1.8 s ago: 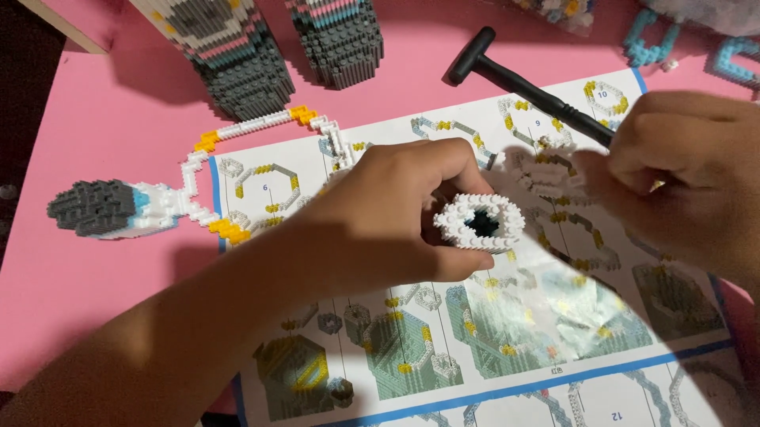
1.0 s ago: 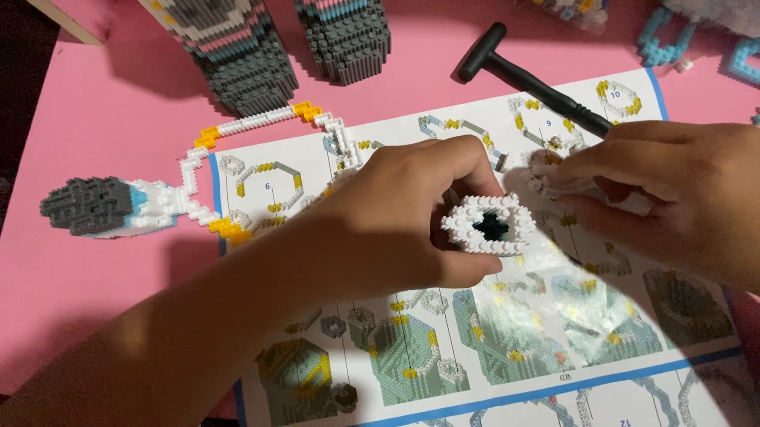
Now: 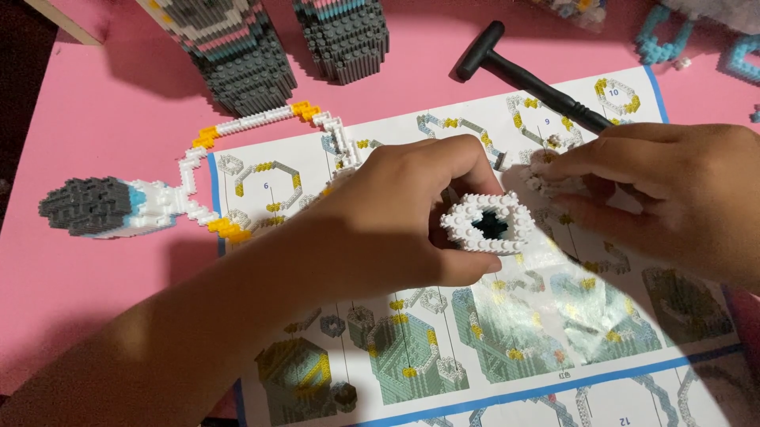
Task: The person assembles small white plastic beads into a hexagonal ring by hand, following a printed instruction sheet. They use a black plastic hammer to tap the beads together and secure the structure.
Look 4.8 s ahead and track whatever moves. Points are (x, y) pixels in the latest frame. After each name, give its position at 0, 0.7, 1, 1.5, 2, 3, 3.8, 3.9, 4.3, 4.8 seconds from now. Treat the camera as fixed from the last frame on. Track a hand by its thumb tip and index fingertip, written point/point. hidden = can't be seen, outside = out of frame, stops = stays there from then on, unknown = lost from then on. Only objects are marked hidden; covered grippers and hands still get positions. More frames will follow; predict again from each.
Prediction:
left hand: (494, 270)/(484, 218) (492, 274)/(485, 221) (493, 273)/(493, 211) (491, 271)/(494, 214) (499, 270)/(492, 219) (494, 270)/(487, 214) (483, 278)/(478, 228) (483, 278)/(478, 221) (509, 277)/(480, 227) (500, 265)/(481, 227)
right hand: (559, 198)/(544, 162) (558, 187)/(551, 172) (576, 184)/(565, 160) (574, 211)/(580, 188) (592, 191)/(584, 167) (553, 271)/(531, 244) (527, 278)/(518, 243) (529, 274)/(518, 249) (531, 293)/(508, 259) (530, 258)/(514, 231)

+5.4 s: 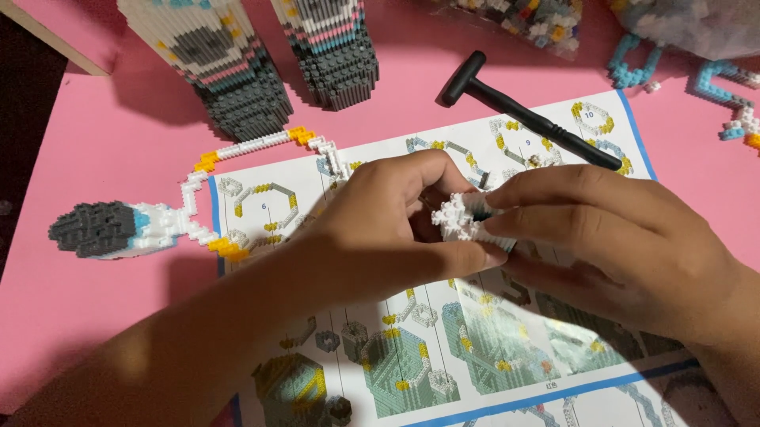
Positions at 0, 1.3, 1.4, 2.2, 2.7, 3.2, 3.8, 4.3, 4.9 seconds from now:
hollow white bead ring assembly: (462, 219) (481, 240) (483, 244) (483, 261) (475, 261) (477, 252) (483, 277) (487, 278) (480, 277)
left hand: (496, 258)/(466, 231) (494, 285)/(481, 234) (496, 288)/(481, 233) (492, 312)/(476, 250) (493, 310)/(483, 231) (508, 323)/(511, 224) (483, 327)/(485, 240) (498, 342)/(506, 241) (494, 345)/(497, 238)
right hand: (503, 256)/(492, 225) (572, 162)/(571, 151) (569, 170)/(561, 168) (543, 168)/(532, 155) (543, 229)/(534, 205) (563, 245)/(536, 211) (563, 241)/(555, 239) (552, 264)/(517, 235) (556, 251)/(547, 238)

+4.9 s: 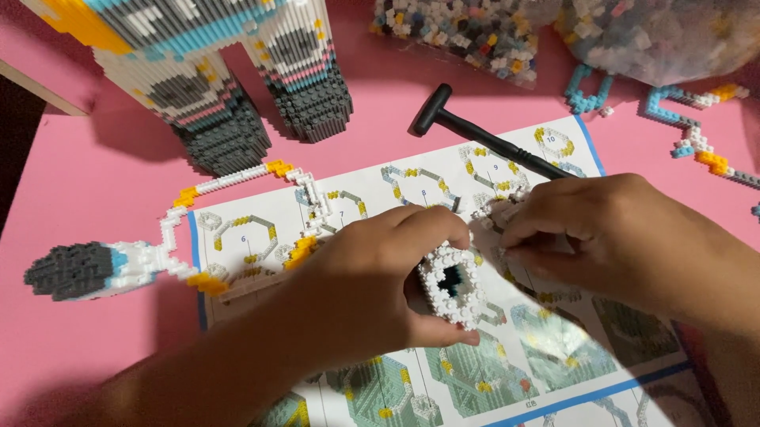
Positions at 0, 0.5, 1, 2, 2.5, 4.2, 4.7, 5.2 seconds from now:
hollow white bead ring assembly: (451, 286) (463, 295) (473, 299) (474, 300) (472, 302) (465, 297) (472, 306) (467, 290)
left hand: (467, 350)/(464, 249) (464, 339)/(458, 240) (455, 311)/(473, 240) (471, 278)/(481, 244) (480, 267)/(477, 253) (462, 260)/(474, 245) (484, 305)/(475, 253) (475, 335)/(448, 243)

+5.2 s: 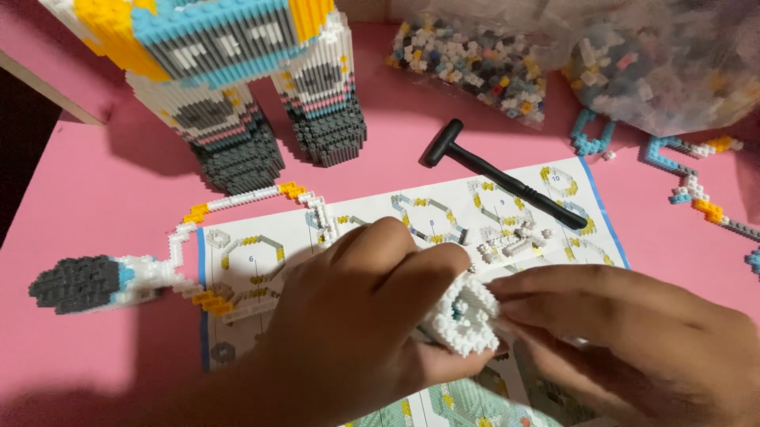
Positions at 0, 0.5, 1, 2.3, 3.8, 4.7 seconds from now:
hollow white bead ring assembly: (463, 317) (464, 352) (503, 342) (509, 348) (433, 282) (451, 264)
black plastic hammer: (490, 173) (490, 173) (490, 173) (490, 173) (495, 173) (560, 125)
left hand: (468, 362)/(448, 270) (519, 392)/(458, 300) (529, 388)/(510, 298) (534, 391)/(517, 300) (493, 347)/(457, 274) (459, 304)/(484, 210)

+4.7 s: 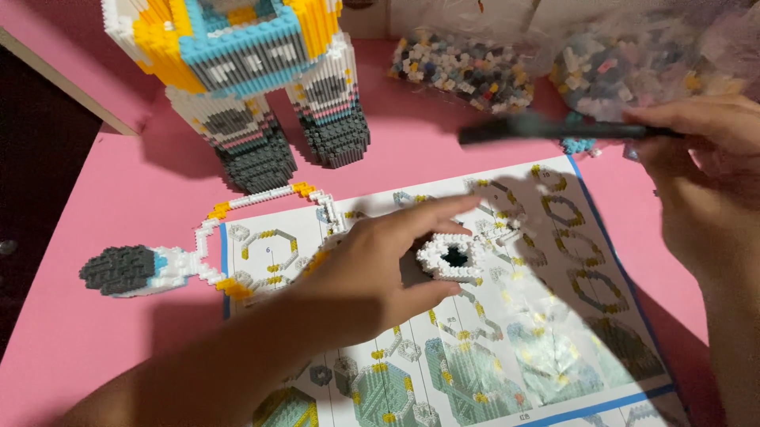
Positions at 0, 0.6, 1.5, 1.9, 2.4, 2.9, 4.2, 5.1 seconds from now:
hollow white bead ring assembly: (450, 256) (450, 256) (451, 255) (452, 255) (450, 255) (450, 240) (460, 234) (456, 237)
black plastic hammer: (552, 128) (582, 231) (545, 237) (554, 235) (521, 228) (598, 104) (534, 120) (485, 176)
left hand: (458, 293)/(480, 206) (456, 290)/(466, 180) (453, 289)/(470, 182) (454, 288)/(471, 182) (455, 290)/(472, 184) (462, 257)/(451, 175) (466, 268)/(474, 211) (461, 271)/(473, 217)
right hand: (638, 133)/(640, 119) (576, 184)/(573, 175) (591, 177)/(587, 169) (579, 175)/(577, 170) (583, 175)/(576, 170) (615, 159)/(613, 137) (603, 148)/(602, 138) (525, 239)/(502, 197)

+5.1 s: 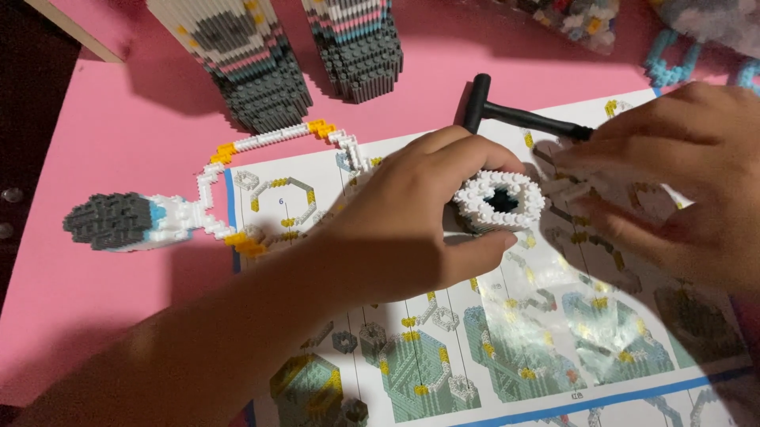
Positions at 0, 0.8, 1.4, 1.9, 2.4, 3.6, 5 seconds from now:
hollow white bead ring assembly: (499, 202) (496, 214) (487, 235) (489, 246) (502, 252) (516, 240) (511, 250)
small white bead: hidden hidden hidden hidden (625, 169) (565, 231) hidden
left hand: (504, 244)/(520, 177) (504, 254)/(500, 190) (491, 278)/(495, 213) (511, 295)/(498, 222) (507, 307)/(515, 224) (507, 295)/(533, 211) (519, 295)/(542, 221)
right hand: (577, 205)/(554, 152) (576, 217)/(562, 156) (630, 202)/(602, 158) (607, 221)/(637, 198) (633, 179)/(633, 173) (586, 250)/(561, 219) (553, 249)/(546, 226)

